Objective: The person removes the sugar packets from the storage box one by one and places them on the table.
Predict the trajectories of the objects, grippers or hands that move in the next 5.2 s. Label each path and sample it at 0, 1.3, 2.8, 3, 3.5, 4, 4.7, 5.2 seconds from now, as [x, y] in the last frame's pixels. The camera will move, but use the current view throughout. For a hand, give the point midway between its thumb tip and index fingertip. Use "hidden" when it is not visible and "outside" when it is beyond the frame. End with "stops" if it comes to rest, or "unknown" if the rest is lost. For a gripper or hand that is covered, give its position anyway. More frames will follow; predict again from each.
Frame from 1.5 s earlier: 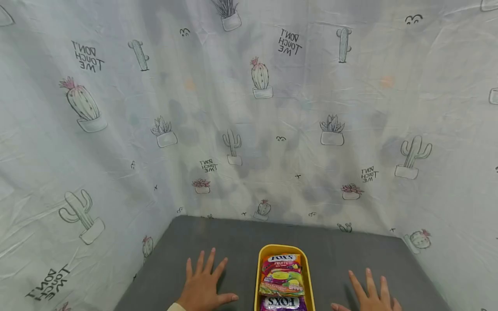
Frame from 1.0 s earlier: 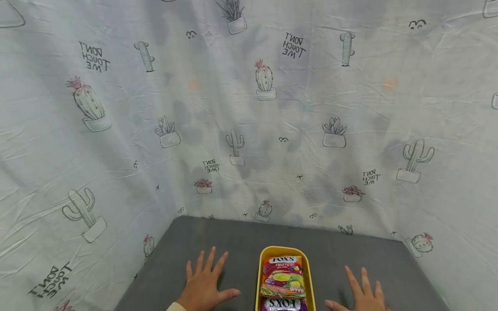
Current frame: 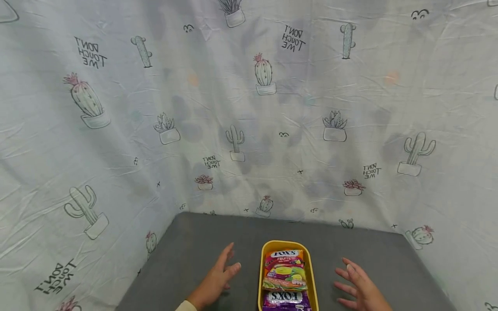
left hand: [232, 253] [254, 267] [259, 282] stops
right hand: [346, 265] [332, 257] [309, 253] [307, 252] [300, 253] [295, 257] stops

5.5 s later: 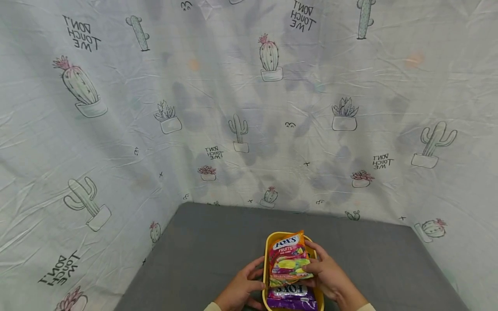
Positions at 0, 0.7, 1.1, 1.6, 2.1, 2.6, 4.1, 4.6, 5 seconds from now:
orange Fox's Fruits candy packet: [290, 258] [301, 254] [311, 251] [326, 251] [342, 257] [357, 269] [364, 282] stops
right hand: [304, 255] [318, 252] [329, 253] [347, 254] [364, 258] [379, 272] [386, 291] unknown

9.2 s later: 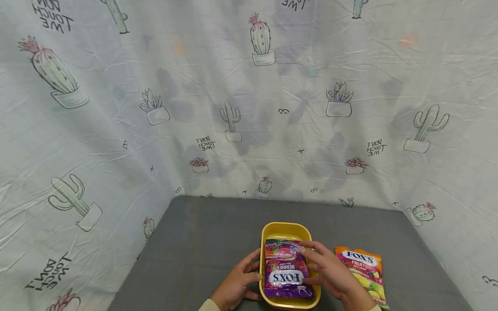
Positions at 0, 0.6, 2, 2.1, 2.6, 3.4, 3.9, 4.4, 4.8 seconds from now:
right hand: [301, 246] [302, 247] [296, 246] [296, 246] [292, 251] [292, 253] [292, 253] [294, 250] [298, 247]

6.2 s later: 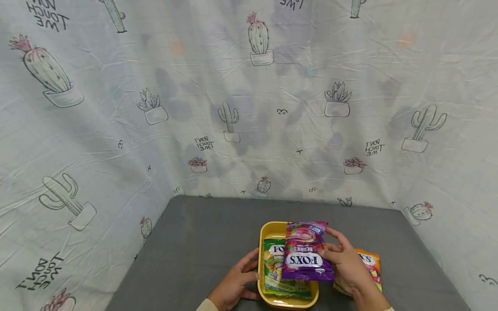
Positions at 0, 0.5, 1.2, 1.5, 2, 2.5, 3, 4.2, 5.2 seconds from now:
purple Fox's Berries candy packet: [307, 251] [326, 230] [338, 227] [341, 229] [352, 232] [355, 242] [356, 245] [359, 238] [359, 238]
right hand: [322, 240] [339, 238] [357, 241] [364, 244] [375, 251] [381, 259] [383, 264] [405, 265] [394, 257]

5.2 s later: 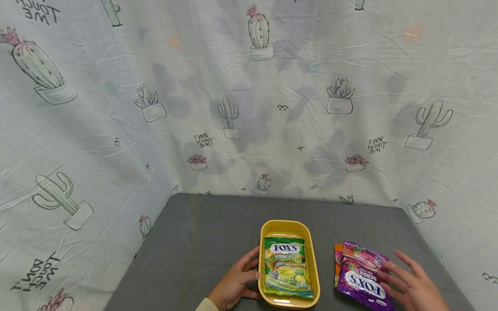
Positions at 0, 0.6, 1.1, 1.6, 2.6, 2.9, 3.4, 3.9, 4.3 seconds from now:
right hand: [397, 259] [380, 255] [375, 252] [371, 251] [348, 244] [340, 245] [330, 244] [319, 247] [313, 248]

